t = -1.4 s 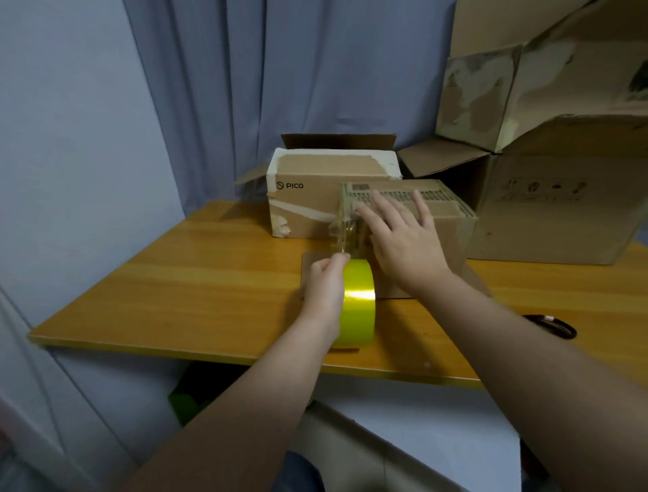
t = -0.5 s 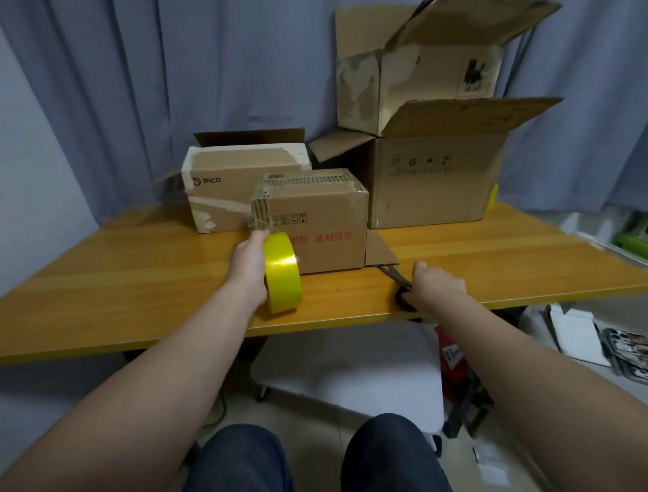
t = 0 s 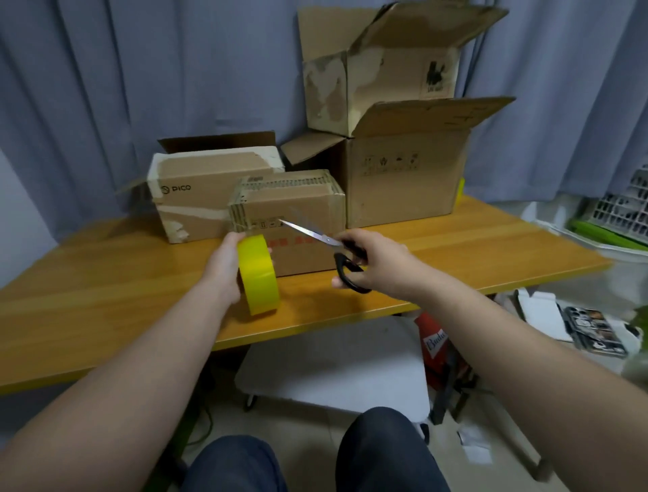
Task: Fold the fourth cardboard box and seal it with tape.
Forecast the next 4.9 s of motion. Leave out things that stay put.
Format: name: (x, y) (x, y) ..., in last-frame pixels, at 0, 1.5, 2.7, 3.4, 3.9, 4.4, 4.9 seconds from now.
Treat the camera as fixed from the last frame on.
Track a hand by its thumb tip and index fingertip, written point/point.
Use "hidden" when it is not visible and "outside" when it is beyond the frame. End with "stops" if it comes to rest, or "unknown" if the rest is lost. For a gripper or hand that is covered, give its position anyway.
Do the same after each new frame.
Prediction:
yellow tape roll: (257, 274) (208, 272) (211, 277) (299, 258) (287, 262) (280, 261) (266, 260)
black-handled scissors: (336, 246) (283, 235) (268, 246) (393, 263) (388, 262) hidden hidden
left hand: (245, 233)/(264, 243) (227, 244)/(227, 250) (219, 244)/(220, 250) (294, 224)/(295, 229) (274, 232)/(275, 237) (275, 235)/(275, 240) (280, 240)/(274, 232)
right hand: (328, 282)/(333, 245) (273, 255)/(287, 254) (252, 262)/(274, 264) (387, 276)/(408, 265) (406, 264)/(402, 251) (299, 220)/(300, 210) (274, 226)/(276, 228)

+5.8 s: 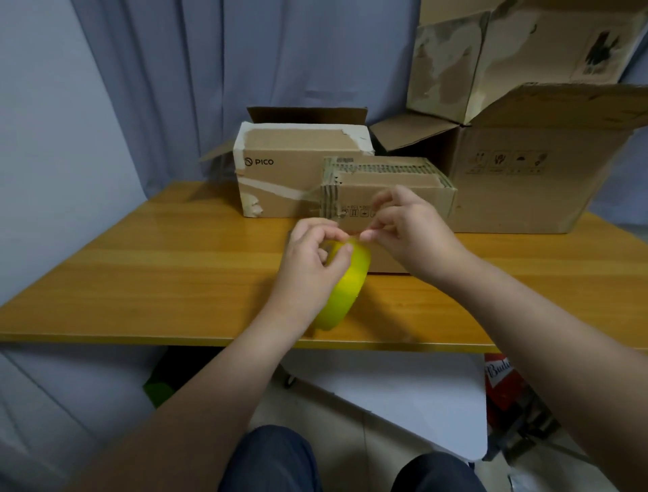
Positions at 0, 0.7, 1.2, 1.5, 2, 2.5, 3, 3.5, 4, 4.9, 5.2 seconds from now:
yellow tape roll: (341, 284) (157, 259) (173, 260) stops
small brown cardboard box with red print: (386, 211) (386, 216) (369, 210) (341, 228) (330, 235) (330, 235) (331, 232) (330, 231) (333, 231) (323, 230) (324, 231)
left hand: (347, 243)/(349, 240) (218, 259)/(213, 244) (293, 152)/(302, 145) (278, 169)/(284, 184) (303, 196)/(314, 189) (301, 202)/(311, 189) (324, 229)/(312, 194) (361, 223)/(358, 210) (330, 222)/(332, 184) (318, 212)/(308, 199) (312, 208)/(320, 188)
right hand: (364, 230)/(368, 231) (317, 186)/(331, 193) (339, 205)/(330, 219) (369, 219)/(350, 198) (394, 230)/(378, 196) (372, 253)/(370, 203) (367, 229)/(370, 202) (368, 229)/(367, 196) (380, 231)/(371, 195) (308, 198)/(329, 183) (313, 203)/(329, 189)

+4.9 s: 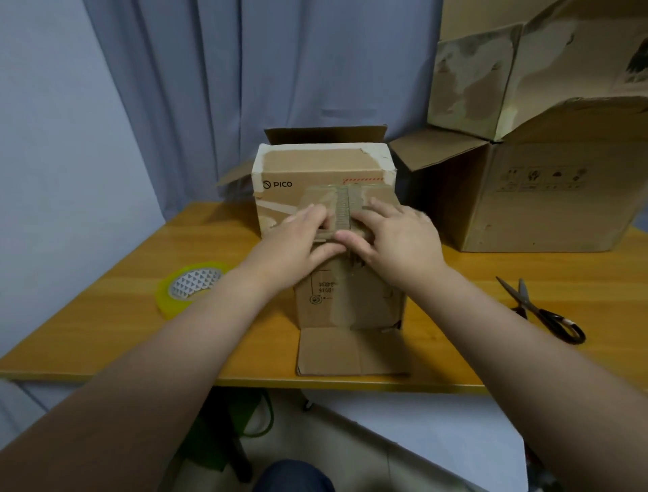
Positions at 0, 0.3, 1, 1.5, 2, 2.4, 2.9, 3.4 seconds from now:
small brown cardboard box with red print: (349, 260) (349, 260) (354, 258) (351, 176) (341, 236) (344, 272) (283, 191) (143, 178)
left hand: (346, 243)/(334, 228) (339, 238)/(346, 215) (320, 251)/(308, 217) (303, 229)/(275, 176) (293, 199)/(292, 193) (304, 250)/(252, 233) (232, 176)/(166, 143) (96, 168)/(43, 146)
right hand: (335, 229)/(355, 210) (340, 234)/(354, 216) (399, 221)/(393, 204) (404, 233)/(416, 183) (410, 207)/(408, 209) (414, 224)/(467, 191) (360, 164)/(399, 118) (196, 165)/(212, 149)

